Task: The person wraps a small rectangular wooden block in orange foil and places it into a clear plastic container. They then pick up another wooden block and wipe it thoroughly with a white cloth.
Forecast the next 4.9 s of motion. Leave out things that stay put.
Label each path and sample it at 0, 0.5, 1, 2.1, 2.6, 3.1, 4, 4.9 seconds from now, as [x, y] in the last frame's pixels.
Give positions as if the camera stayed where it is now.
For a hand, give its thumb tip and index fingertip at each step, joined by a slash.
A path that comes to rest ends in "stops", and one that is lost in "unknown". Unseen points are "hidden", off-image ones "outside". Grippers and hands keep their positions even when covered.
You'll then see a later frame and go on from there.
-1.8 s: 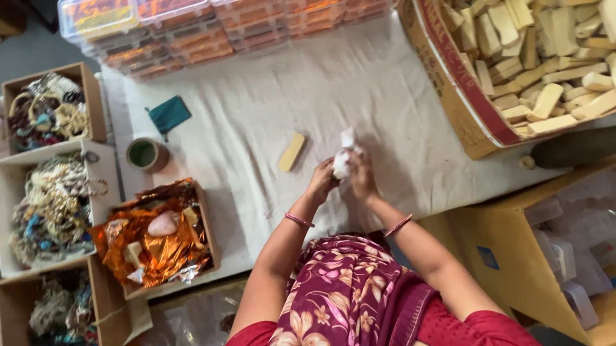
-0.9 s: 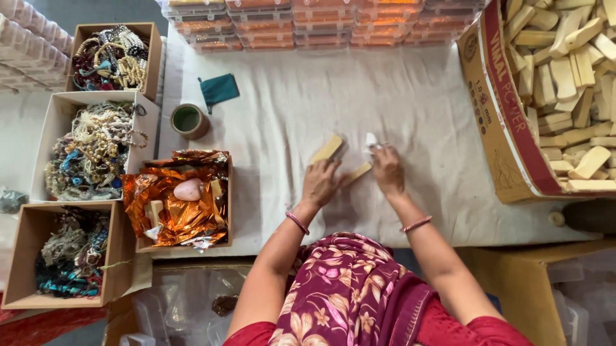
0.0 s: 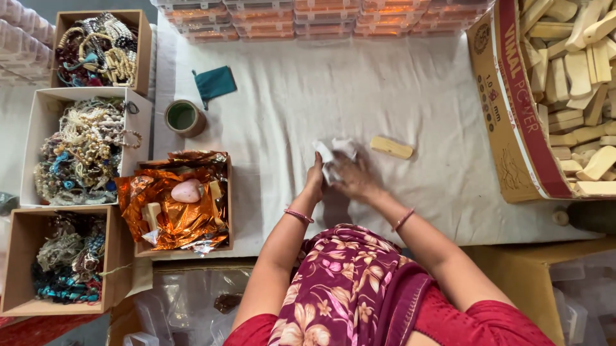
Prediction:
pale wooden block: [342, 158] [344, 162] [345, 166] [394, 154] [368, 155] [359, 161] [362, 153] [355, 158]
pale wooden block: [392, 147] [392, 147] [395, 141] [423, 158] [393, 155] [372, 165] [379, 157] [372, 160]
white cloth: [335, 155] [348, 163] [403, 130] [425, 169] [361, 168] [376, 150] [345, 162] [360, 154]
left hand: [316, 152]/[332, 161] [333, 162]/[334, 156] [336, 179]/[339, 158] [388, 170]/[396, 145] [354, 173]/[349, 139] [363, 175]/[349, 141] [345, 173]/[341, 144] [350, 176]/[348, 148]
right hand: [331, 187]/[329, 163] [354, 187]/[350, 176] [401, 144]/[399, 135] [427, 180]/[426, 168] [370, 178]/[361, 164] [381, 170]/[377, 152] [353, 185]/[347, 174] [355, 173]/[353, 162]

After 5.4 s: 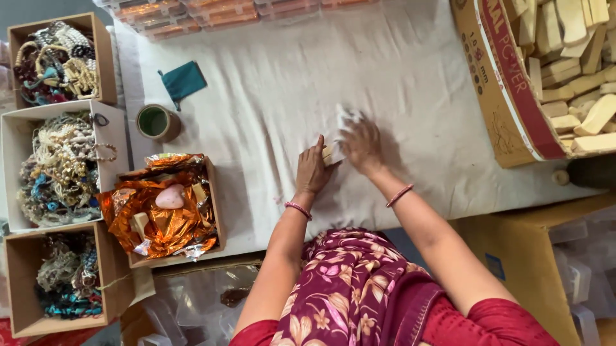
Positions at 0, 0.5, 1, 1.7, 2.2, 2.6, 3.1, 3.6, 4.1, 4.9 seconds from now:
pale wooden block: [329, 150] [327, 152] [338, 139] [335, 160] [343, 151] [341, 172] [332, 159] [323, 145] [323, 145] [319, 150]
pale wooden block: [333, 159] [330, 160] [340, 151] [341, 164] [350, 163] [349, 179] [351, 177] [355, 162] [359, 145] [325, 161]
white cloth: [347, 123] [342, 124] [352, 138] [348, 124] [369, 133] [343, 146] [346, 154] [394, 129] [371, 127] [380, 136]
left hand: [338, 164]/[319, 135] [337, 165]/[320, 134] [336, 138]/[339, 133] [333, 148]/[341, 150] [339, 147]/[343, 146] [345, 148]/[351, 146] [346, 152]/[354, 155] [363, 165]/[360, 145] [355, 145]/[361, 143] [317, 158]/[314, 145]
right hand: [340, 143]/[340, 131] [332, 146]/[337, 133] [357, 138]/[358, 128] [335, 140]/[341, 120] [375, 130]/[377, 118] [346, 147]/[346, 137] [345, 149]/[350, 134] [391, 143]/[385, 129] [368, 130]/[372, 119] [331, 154]/[335, 151]

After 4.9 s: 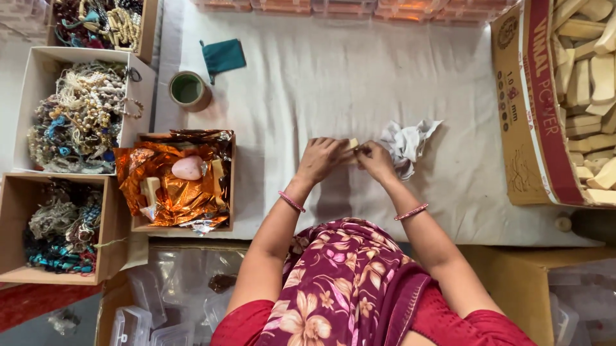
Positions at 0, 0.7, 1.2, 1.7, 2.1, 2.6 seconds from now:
pale wooden block: [346, 146] [349, 150] [345, 145] [343, 155] [346, 155] [360, 152]
pale wooden block: [348, 159] [351, 158] [346, 154] [345, 163] [347, 164] [362, 159]
white cloth: [408, 144] [408, 144] [408, 130] [356, 143] [369, 145] [384, 144]
left hand: [344, 153]/[344, 140] [343, 166]/[349, 144] [342, 165]/[342, 143] [340, 169]/[334, 133] [340, 169]/[338, 134] [357, 167]/[350, 135]
right hand: [355, 154]/[358, 152] [346, 163]/[360, 139] [380, 150]/[391, 128] [351, 157]/[352, 143] [348, 170]/[352, 143] [376, 160]/[374, 143]

